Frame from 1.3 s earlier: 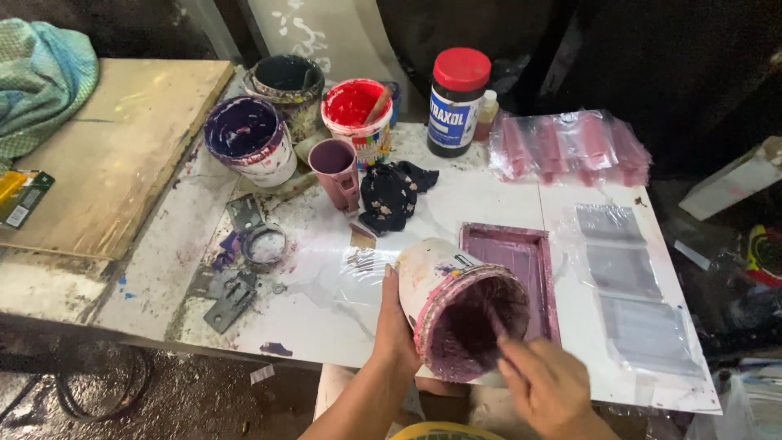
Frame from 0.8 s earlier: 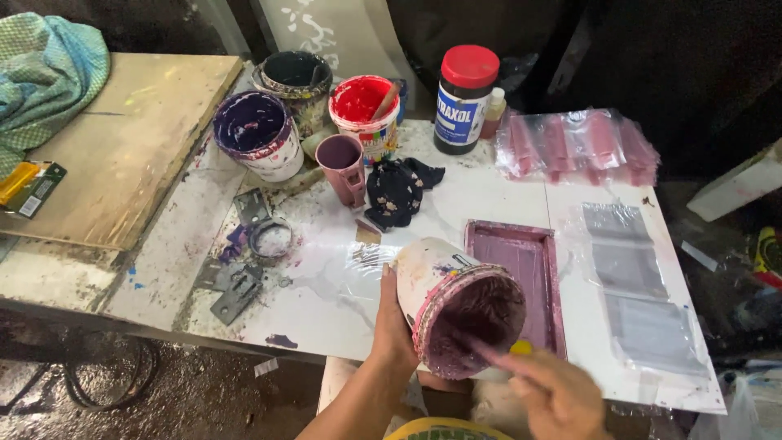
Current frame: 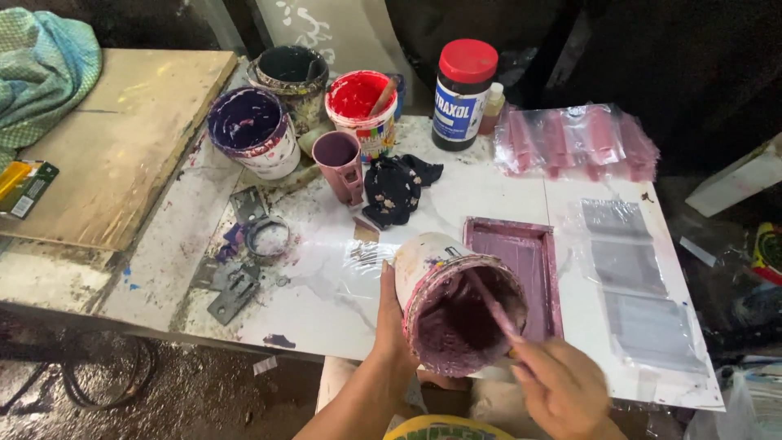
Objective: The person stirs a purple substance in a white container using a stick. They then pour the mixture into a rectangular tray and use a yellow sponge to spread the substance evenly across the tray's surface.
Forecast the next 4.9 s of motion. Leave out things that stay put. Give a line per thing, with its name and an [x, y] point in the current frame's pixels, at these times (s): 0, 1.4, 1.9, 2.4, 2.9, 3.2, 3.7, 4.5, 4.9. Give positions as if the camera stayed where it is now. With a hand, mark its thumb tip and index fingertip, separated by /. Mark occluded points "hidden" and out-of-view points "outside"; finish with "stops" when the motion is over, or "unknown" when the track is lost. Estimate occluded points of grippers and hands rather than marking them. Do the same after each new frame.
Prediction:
white container of purple paint: [458, 303] [456, 302] [457, 301] [458, 301] [454, 298] [457, 302] [460, 305] [445, 291] [439, 281]
paint-coated stirring stick: [503, 320] [499, 342] [516, 328] [506, 336] [510, 328] [497, 357] [499, 350] [505, 333] [555, 304]
left hand: [386, 263]/[437, 259] [385, 261]/[434, 257] [385, 261]/[435, 261] [384, 262]/[428, 257] [380, 260]/[424, 257] [384, 262]/[431, 256] [387, 261]/[437, 264] [372, 260]/[412, 250] [368, 257]/[409, 244]
right hand: [520, 366]/[518, 341] [507, 364]/[504, 345] [539, 353]/[531, 337] [524, 348]/[514, 338] [531, 364]/[522, 346] [530, 381]/[516, 361] [517, 365]/[510, 355] [569, 382]/[551, 360] [647, 335]/[623, 330]

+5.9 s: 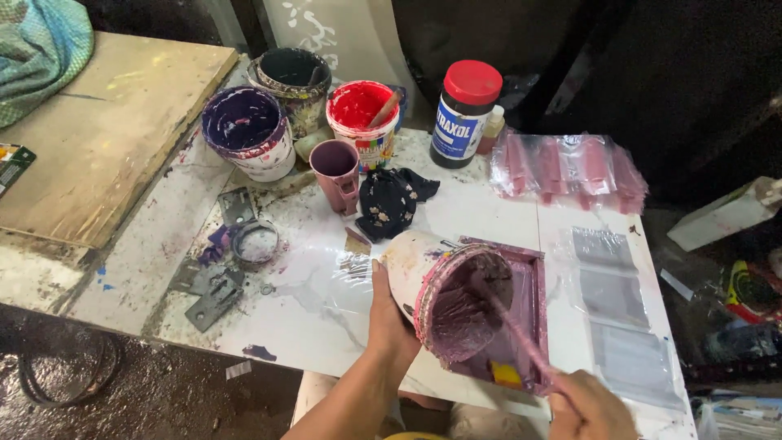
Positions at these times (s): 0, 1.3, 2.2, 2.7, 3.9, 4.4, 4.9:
white container of purple paint: [448, 296] [438, 282] [425, 280] [423, 283] [420, 286] [423, 279] [445, 282]
paint-coated stirring stick: [523, 339] [546, 296] [560, 307] [547, 315] [543, 318] [587, 320] [506, 341]
left hand: [374, 261]/[417, 255] [369, 259]/[407, 250] [353, 257]/[396, 243] [353, 260]/[396, 246] [350, 263]/[392, 251] [353, 259]/[394, 245] [371, 258]/[408, 247]
right hand: [562, 396]/[544, 377] [622, 327]/[602, 323] [616, 332]/[602, 327] [572, 345]/[571, 331] [561, 351]/[562, 332] [622, 365]/[615, 344] [521, 364]/[514, 341]

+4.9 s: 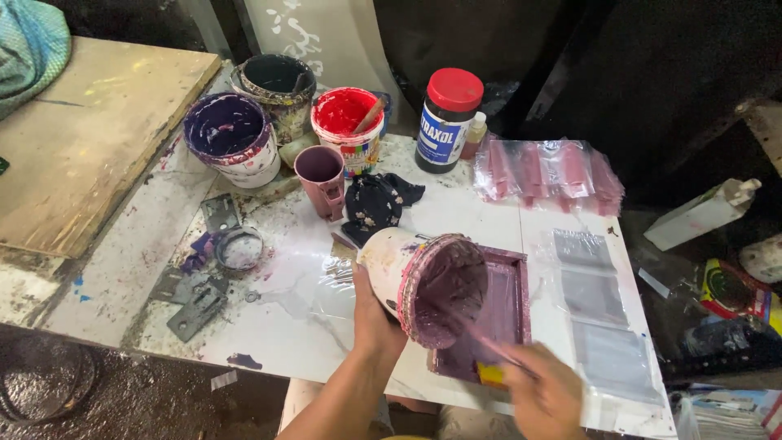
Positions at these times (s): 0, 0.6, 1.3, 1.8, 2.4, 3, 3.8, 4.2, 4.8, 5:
white container of purple paint: [426, 286] [429, 271] [476, 182] [463, 181] stops
paint-coated stirring stick: [486, 342] [492, 182] stops
left hand: [353, 263]/[391, 253] [363, 252]/[399, 240] [428, 206]/[430, 189] [416, 253]/[414, 234] [465, 364]/[450, 322] [469, 369]/[450, 326] [465, 382]/[452, 298] [460, 380]/[450, 297] stops
right hand: [503, 365]/[495, 342] [454, 302]/[439, 302] [490, 221]/[483, 212] [499, 267]/[499, 253] [491, 376]/[485, 364] [488, 364]/[482, 361] [488, 367]/[481, 361] [489, 361]/[484, 356] [495, 367]/[484, 368] [493, 369]/[484, 369]

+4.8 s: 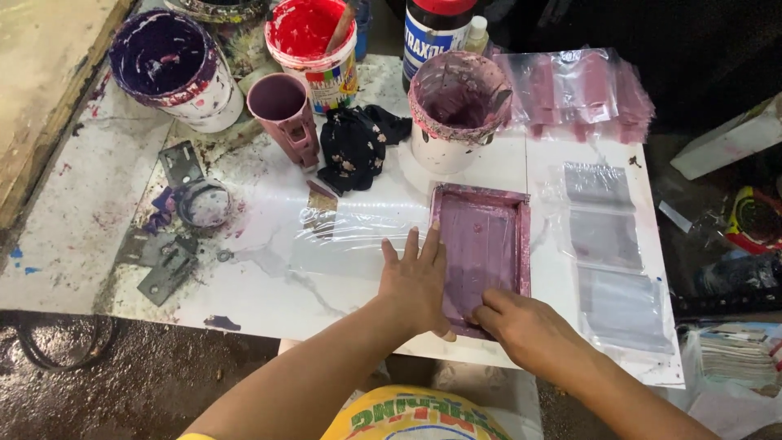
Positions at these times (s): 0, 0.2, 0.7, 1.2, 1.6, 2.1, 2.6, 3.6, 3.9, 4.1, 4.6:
small yellow sponge: hidden hidden hidden [488, 209] [479, 213] [473, 202] [474, 207] [468, 218] [467, 228] [495, 197] [502, 204]
right hand: [493, 320]/[481, 321] [490, 321]/[480, 321] [502, 322]/[502, 320] [492, 212]/[497, 207] [482, 212]/[484, 215] [486, 204]/[484, 200] [484, 208]/[483, 206] [473, 218]/[476, 221] [467, 230]/[474, 235] [502, 200]/[504, 195] [511, 208]/[514, 208]

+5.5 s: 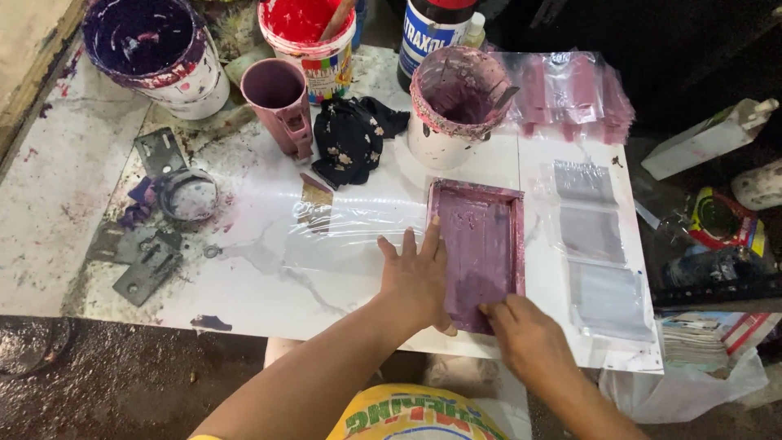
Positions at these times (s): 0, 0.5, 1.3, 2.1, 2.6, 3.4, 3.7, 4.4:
small yellow sponge: [487, 309] [497, 208] [479, 205] [451, 208] [467, 313] [479, 214] [476, 199] [473, 287]
right hand: [495, 318]/[491, 307] [501, 211]/[503, 207] [480, 210]/[483, 210] [454, 209]/[459, 215] [480, 314]/[471, 311] [483, 217]/[486, 213] [481, 201]/[481, 198] [482, 286]/[481, 284]

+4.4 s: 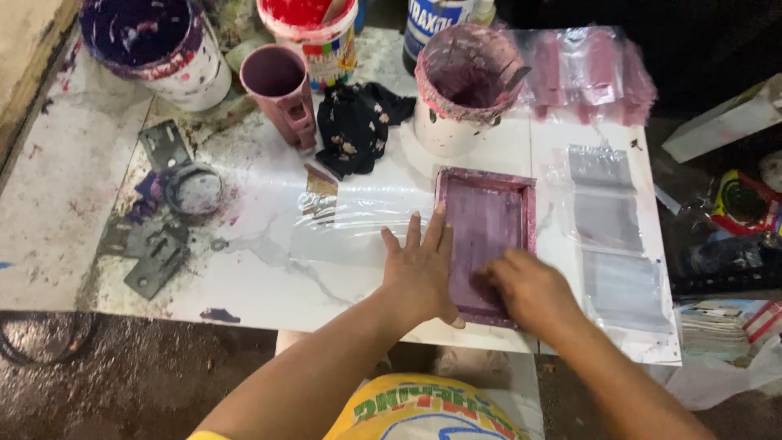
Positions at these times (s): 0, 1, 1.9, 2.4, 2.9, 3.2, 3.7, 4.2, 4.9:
small yellow sponge: [481, 277] [489, 199] [474, 242] [494, 230] [487, 202] [489, 207] [483, 201] [485, 285] [485, 209]
right hand: [491, 276]/[490, 274] [494, 200]/[495, 197] [478, 246]/[477, 246] [497, 231]/[498, 228] [490, 206]/[491, 203] [493, 212]/[493, 208] [488, 203]/[490, 203] [488, 280]/[492, 277] [488, 209]/[490, 206]

